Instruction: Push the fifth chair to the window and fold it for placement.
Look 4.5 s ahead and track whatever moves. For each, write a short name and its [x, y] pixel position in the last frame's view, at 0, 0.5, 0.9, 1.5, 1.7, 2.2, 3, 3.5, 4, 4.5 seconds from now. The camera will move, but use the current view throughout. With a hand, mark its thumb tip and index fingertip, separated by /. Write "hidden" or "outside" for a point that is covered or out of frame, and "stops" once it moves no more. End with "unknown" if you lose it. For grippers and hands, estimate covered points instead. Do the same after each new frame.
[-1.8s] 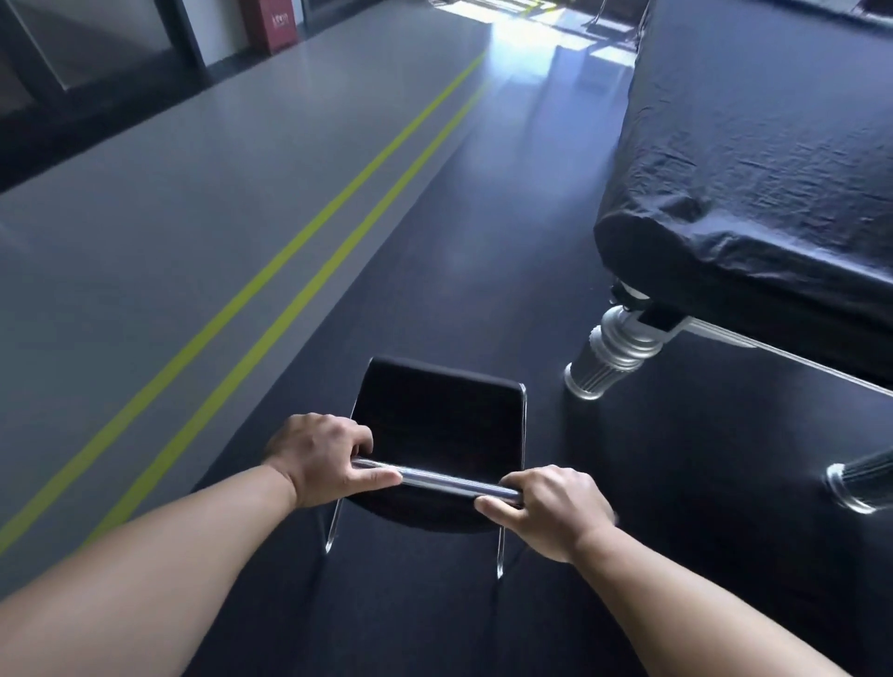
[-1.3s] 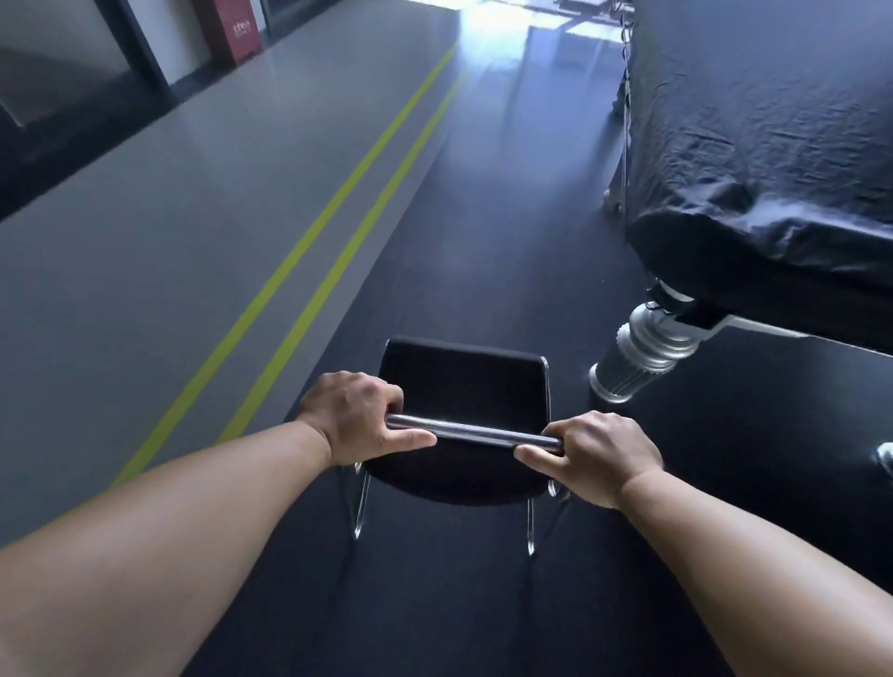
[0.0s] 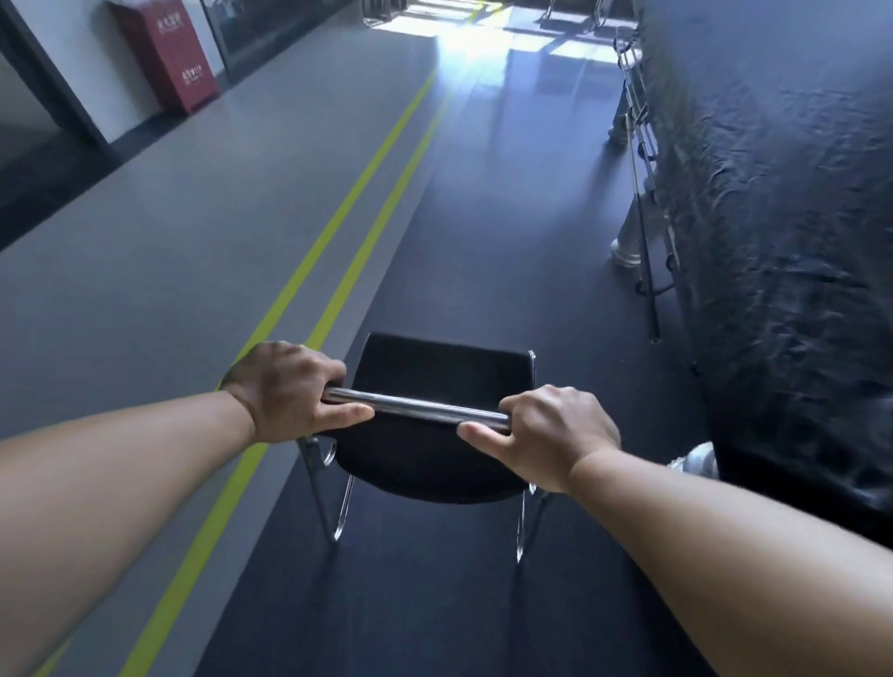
black folding chair with chrome frame: [435, 422] [403, 282] [407, 232] [456, 167] [481, 153] [487, 115] [469, 63] [507, 48] [532, 37] [517, 16]
left hand: [366, 411]/[325, 386] [365, 260]/[339, 250] [363, 195]/[347, 190] [464, 137]/[426, 150] [493, 119]/[456, 137] [479, 81]/[447, 104] [450, 32]/[432, 39] [491, 20]/[469, 36] [528, 9]/[504, 30] outside/[486, 6]
right hand: [464, 425]/[526, 434] [434, 276]/[481, 301] [418, 214]/[462, 247] [514, 146]/[541, 154] [536, 130]/[559, 132] [521, 95]/[548, 107] [478, 45]/[502, 72] [524, 32]/[547, 51] [559, 8]/[577, 29] [532, 2]/[553, 17]

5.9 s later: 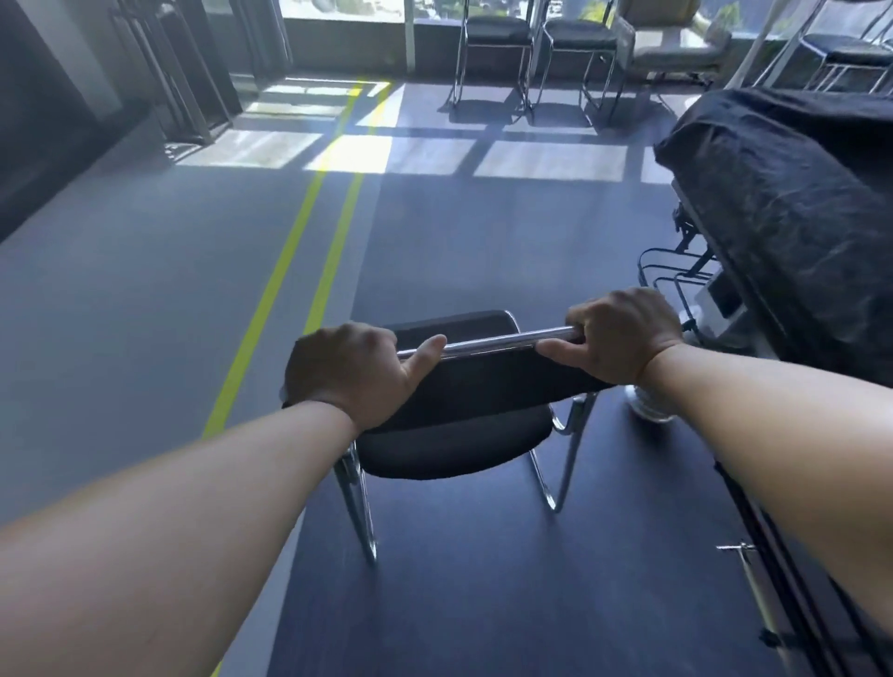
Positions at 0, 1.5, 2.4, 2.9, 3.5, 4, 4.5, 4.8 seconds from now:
black folding chair with chrome frame: [458, 402] [428, 130] [473, 68] [431, 29] [425, 16] [452, 1] outside outside
left hand: [440, 342]/[371, 374] [403, 87]/[375, 112] [451, 39]/[427, 60] unknown
right hand: [539, 342]/[593, 336] [457, 100]/[493, 118] [492, 43]/[517, 57] [435, 13]/[456, 34] outside/[452, 13] outside outside outside

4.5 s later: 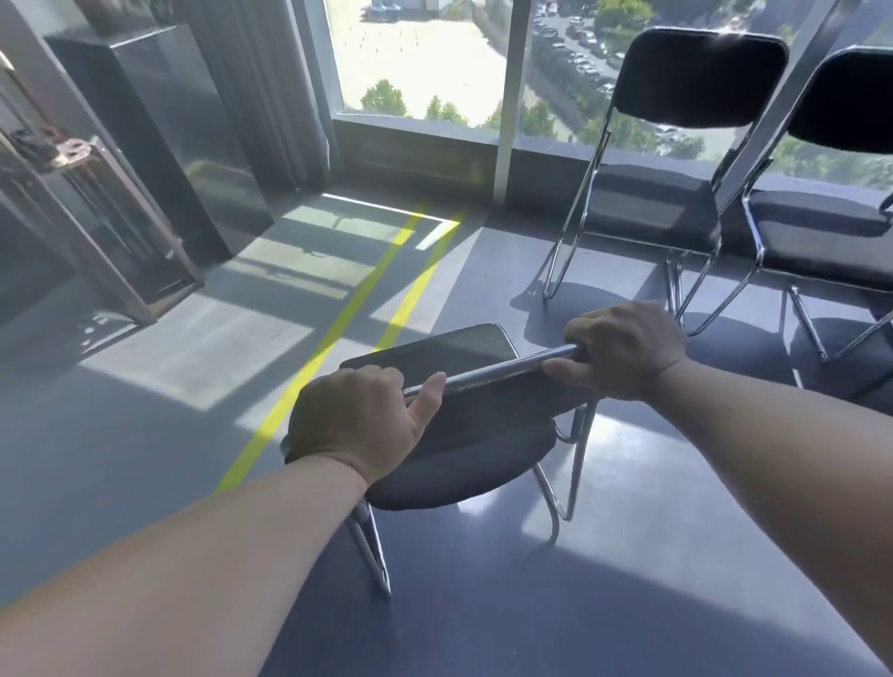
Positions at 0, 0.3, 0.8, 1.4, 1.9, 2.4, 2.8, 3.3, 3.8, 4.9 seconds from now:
black folding chair with chrome frame: [463, 426] [415, 335] [374, 238] [462, 175] [499, 150] [465, 107] [441, 81] [461, 67] [469, 57] [467, 64]
left hand: [430, 378]/[380, 419] [362, 285]/[319, 307] [319, 186]/[305, 193] [453, 142]/[420, 169] [489, 128]/[467, 151] [441, 76]/[419, 98] [420, 53]/[405, 70] [450, 46]/[429, 61] [448, 33]/[424, 59] [442, 59]/[418, 61]
right hand: [541, 362]/[586, 355] [456, 297]/[518, 305] [375, 208]/[421, 234] [512, 152]/[544, 155] [538, 119]/[561, 127] [487, 86]/[522, 99] [459, 66]/[488, 83] [489, 55]/[518, 68] [481, 51]/[504, 66] [479, 52]/[505, 74]

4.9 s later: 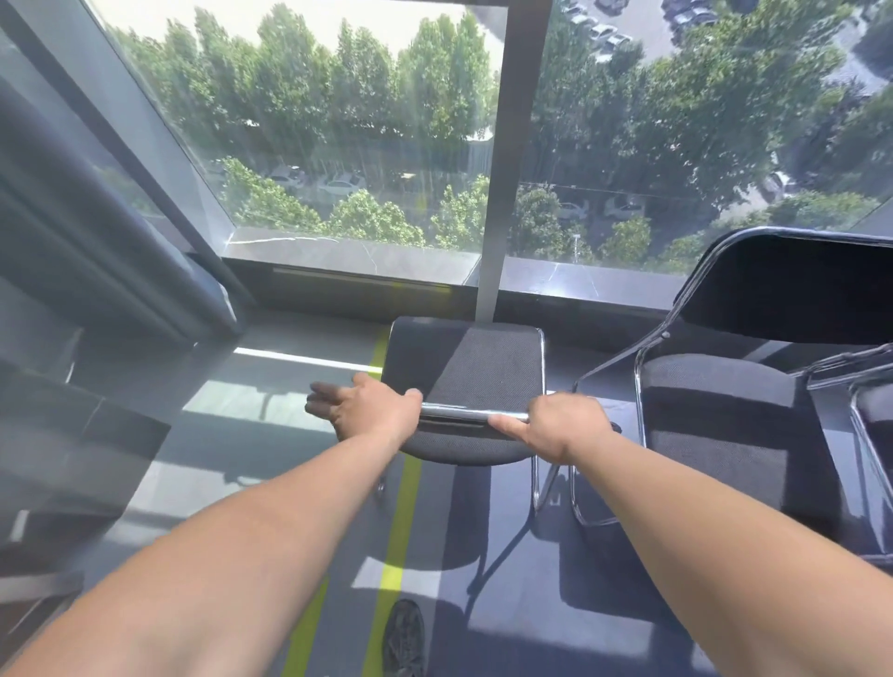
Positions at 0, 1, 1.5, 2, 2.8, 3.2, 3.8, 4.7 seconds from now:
black folding chair with chrome frame: [463, 416] [414, 361] [398, 360] [405, 369] [414, 363] [434, 358] [461, 356] [511, 318]
left hand: [408, 395]/[359, 389] [360, 306]/[314, 276] [357, 280]/[328, 254] [379, 378]/[340, 348] [356, 346]/[347, 295] [364, 334]/[363, 283] [393, 295]/[388, 271] [474, 237]/[481, 218]
right hand: [489, 418]/[543, 436] [400, 380]/[440, 409] [365, 381]/[369, 389] [369, 300]/[322, 256] [390, 272]/[379, 239] [414, 260]/[413, 235] [480, 249]/[486, 230] [582, 244]/[587, 228]

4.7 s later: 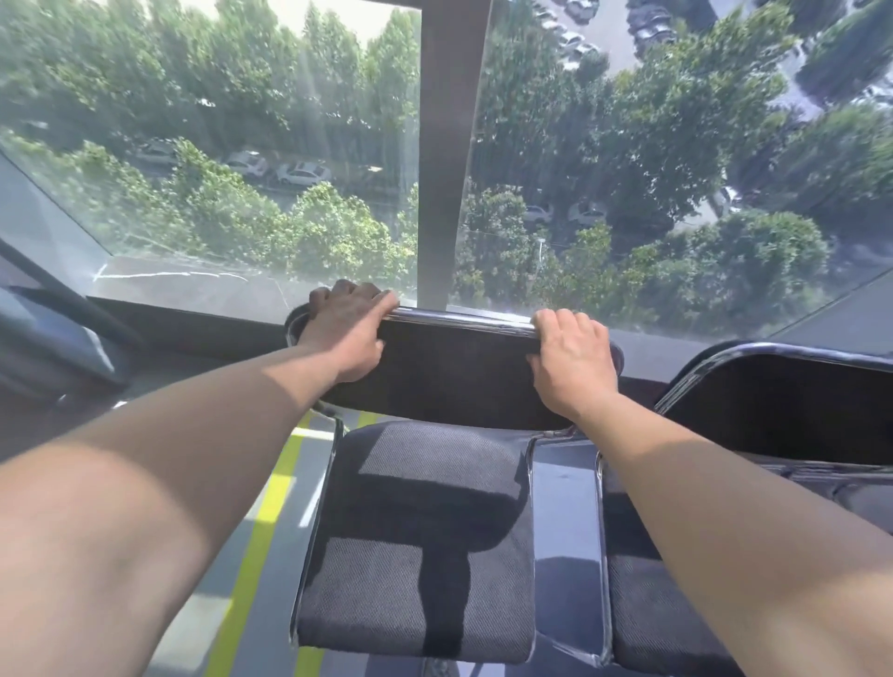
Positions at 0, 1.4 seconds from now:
black folding chair with chrome frame: [430, 461] [450, 449]

